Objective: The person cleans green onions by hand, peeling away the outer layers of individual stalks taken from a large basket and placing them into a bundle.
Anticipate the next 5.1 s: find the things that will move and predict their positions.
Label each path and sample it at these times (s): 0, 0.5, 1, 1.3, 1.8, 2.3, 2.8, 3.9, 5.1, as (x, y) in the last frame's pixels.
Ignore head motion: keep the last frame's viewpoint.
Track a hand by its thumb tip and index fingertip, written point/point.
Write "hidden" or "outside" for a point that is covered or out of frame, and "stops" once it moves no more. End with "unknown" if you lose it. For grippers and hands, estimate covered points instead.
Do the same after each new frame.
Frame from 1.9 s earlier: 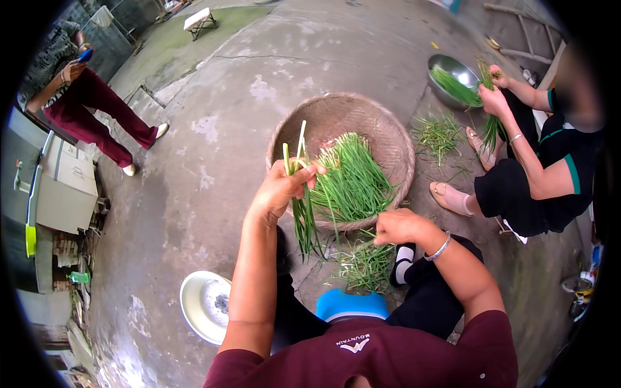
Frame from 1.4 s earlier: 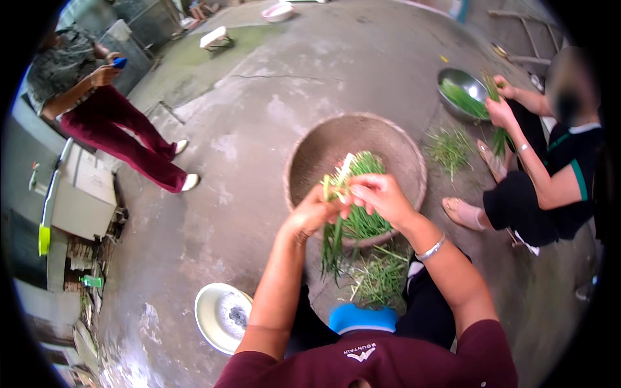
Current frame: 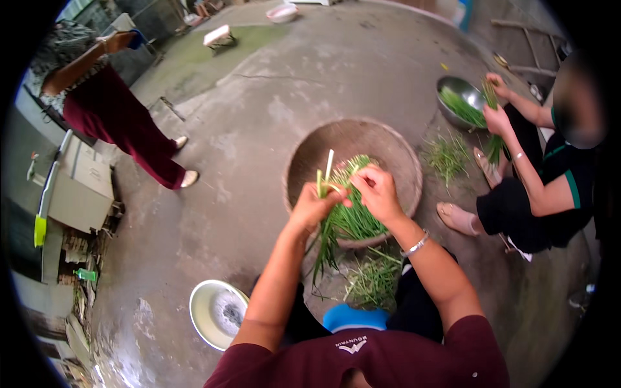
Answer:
bunch of green onions: (326, 211) (339, 216) (335, 214) (339, 214) (323, 200) (340, 206) (360, 217) (331, 218) (360, 223)
left hand: (345, 193)/(347, 194) (351, 192)/(357, 196) (354, 189)/(355, 192) (359, 188)/(358, 194) (320, 169)/(322, 170) (351, 178)/(355, 180) (380, 198)/(385, 209) (342, 189)/(348, 200) (381, 212)/(385, 219)
right hand: (355, 180)/(356, 183) (364, 182)/(365, 187) (368, 183)/(370, 187) (368, 185)/(367, 190) (412, 163)/(411, 168) (428, 159)/(424, 162) (410, 163)/(409, 170) (378, 216)/(372, 215) (385, 184)/(380, 189)

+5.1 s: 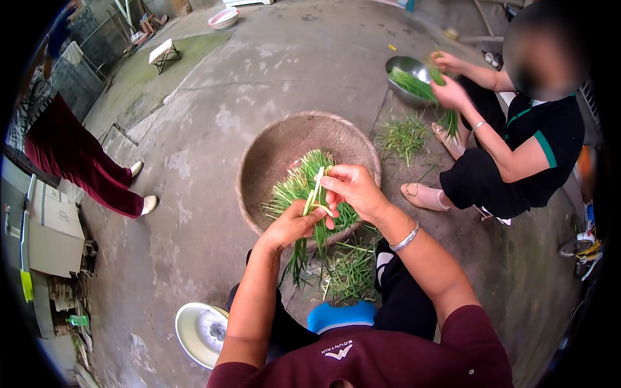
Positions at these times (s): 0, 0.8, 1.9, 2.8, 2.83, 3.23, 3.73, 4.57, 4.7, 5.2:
bunch of green onions: (307, 225) (300, 227) (295, 223) (283, 210) (280, 211) (266, 210) (274, 205) (265, 214) (265, 215) (286, 219)
left hand: (326, 209)/(334, 215) (310, 193)/(321, 211) (313, 214)/(318, 207) (288, 181)/(306, 195) (279, 177)/(300, 188) (218, 171)/(234, 158) (194, 180)/(201, 168) (187, 184)/(197, 177) (191, 182)/(203, 176) (229, 184)/(243, 189)
right hand: (324, 180)/(320, 186) (318, 186)/(314, 186) (308, 203)/(304, 199) (314, 173)/(305, 165) (314, 172)/(303, 169) (311, 196)/(300, 230) (343, 174)/(322, 205) (347, 210)/(344, 216) (351, 220)/(360, 226) (349, 232)/(348, 225)

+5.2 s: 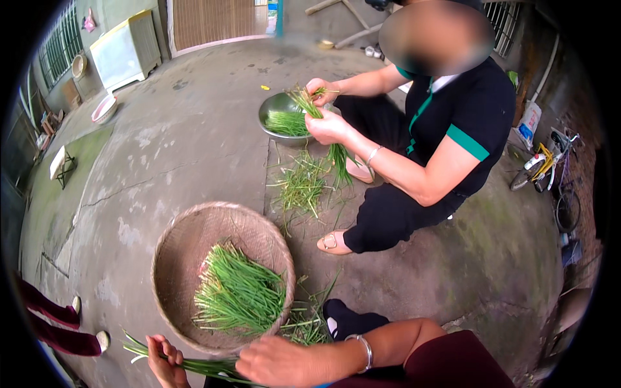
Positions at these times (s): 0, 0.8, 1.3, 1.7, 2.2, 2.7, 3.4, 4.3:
bunch of green onions: (202, 367) (206, 348) (197, 363) (162, 371) (155, 382) (137, 369) (150, 384) (184, 363)
left hand: (143, 338)/(157, 339) (157, 330)/(170, 333) (153, 336)/(167, 338) (134, 342)/(152, 349) (126, 354)/(151, 363) (128, 360)/(153, 369) (122, 358)/(141, 361) (161, 334)/(165, 325)
right hand: (258, 373)/(254, 366) (272, 387)/(269, 363) (274, 361)/(263, 350) (267, 330)/(256, 321) (256, 338)/(251, 333) (241, 329)/(239, 325) (222, 310)/(225, 309) (182, 338)/(180, 339)

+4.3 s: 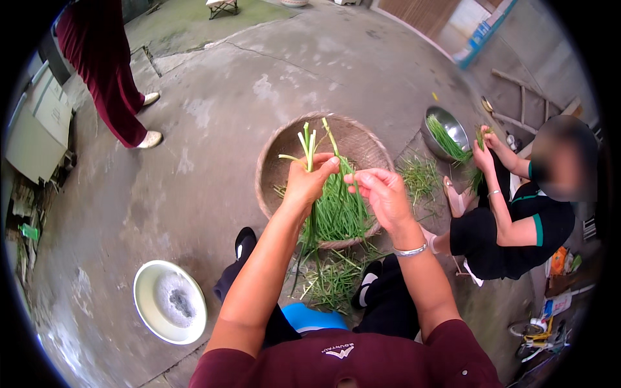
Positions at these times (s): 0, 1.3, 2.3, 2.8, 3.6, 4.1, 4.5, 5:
bunch of green onions: (310, 199) (337, 210) (337, 211) (316, 198) (334, 191) (330, 207) stops
single green onion stalk: (340, 160) (356, 191) (362, 194) (338, 175) (356, 189) stops
left hand: (336, 161)/(332, 160) (356, 188)/(355, 199) (359, 196)/(353, 202) (342, 180)/(336, 181) (354, 194)/(347, 194) (355, 193)/(349, 194) (357, 195)/(352, 196) (358, 196)/(353, 199)
right hand: (364, 176)/(355, 176) (377, 181)/(374, 166) (408, 167)/(405, 169) (366, 244)/(364, 244) (375, 176)/(373, 178) (379, 176)/(374, 177) (378, 175)/(371, 180) (402, 168)/(397, 173)

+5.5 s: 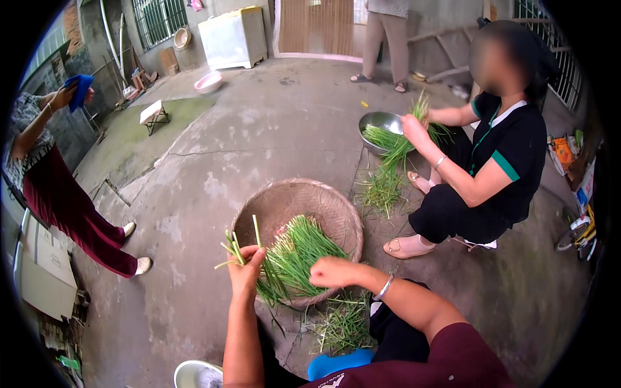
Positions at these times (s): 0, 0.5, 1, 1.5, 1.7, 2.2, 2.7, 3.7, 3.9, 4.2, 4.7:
bunch of green onions: (257, 274) (242, 277) (240, 277) (243, 275) (241, 272) (231, 274) (225, 274) (215, 283) (213, 284) (210, 283) (215, 280)
single green onion stalk: (260, 247) (239, 250) (227, 246) hidden hidden hidden hidden hidden hidden hidden hidden
left hand: (263, 249)/(261, 250) (234, 243)/(235, 243) (222, 240)/(224, 242) (220, 242)/(224, 248) (217, 243)/(224, 250) (201, 250)/(206, 255) (200, 246)/(206, 259) (200, 252)/(219, 262) (202, 254)/(219, 268) (202, 254)/(219, 269) (209, 253)/(226, 269)
right hand: (316, 282)/(324, 282) (324, 268)/(318, 261) (304, 288)/(306, 289) (300, 293)/(304, 294) (294, 296)/(299, 300) (307, 326)/(311, 324) (321, 319)/(321, 319) (303, 289)/(300, 287) (305, 291)/(301, 288) (315, 279)/(310, 274) (306, 280)/(305, 278)

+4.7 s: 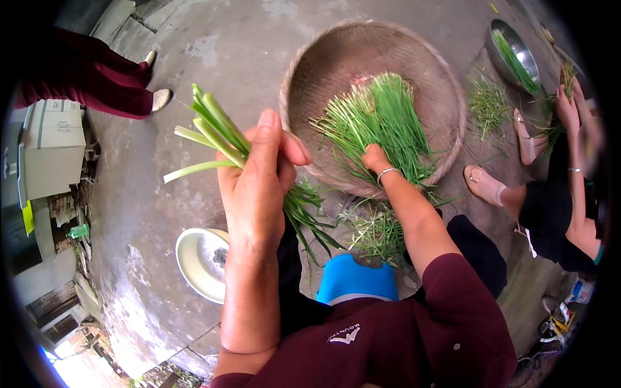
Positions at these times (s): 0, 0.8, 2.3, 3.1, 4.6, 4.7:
bunch of green onions: (267, 179) (279, 178) (340, 171) (291, 163) (374, 200) (374, 199)
single green onion stalk: hidden (371, 143) (354, 99) (273, 92) (415, 186) (414, 185)
left hand: (265, 113)/(295, 154) (280, 103)/(299, 140) (351, 99)/(347, 99) (269, 90)/(268, 89) (422, 178)/(417, 180) (421, 178)/(417, 180)
right hand: (366, 156)/(365, 152) (388, 142)/(390, 143) (442, 171)/(427, 171) (408, 217)/(400, 216) (454, 165)/(450, 169) (456, 164)/(451, 168)

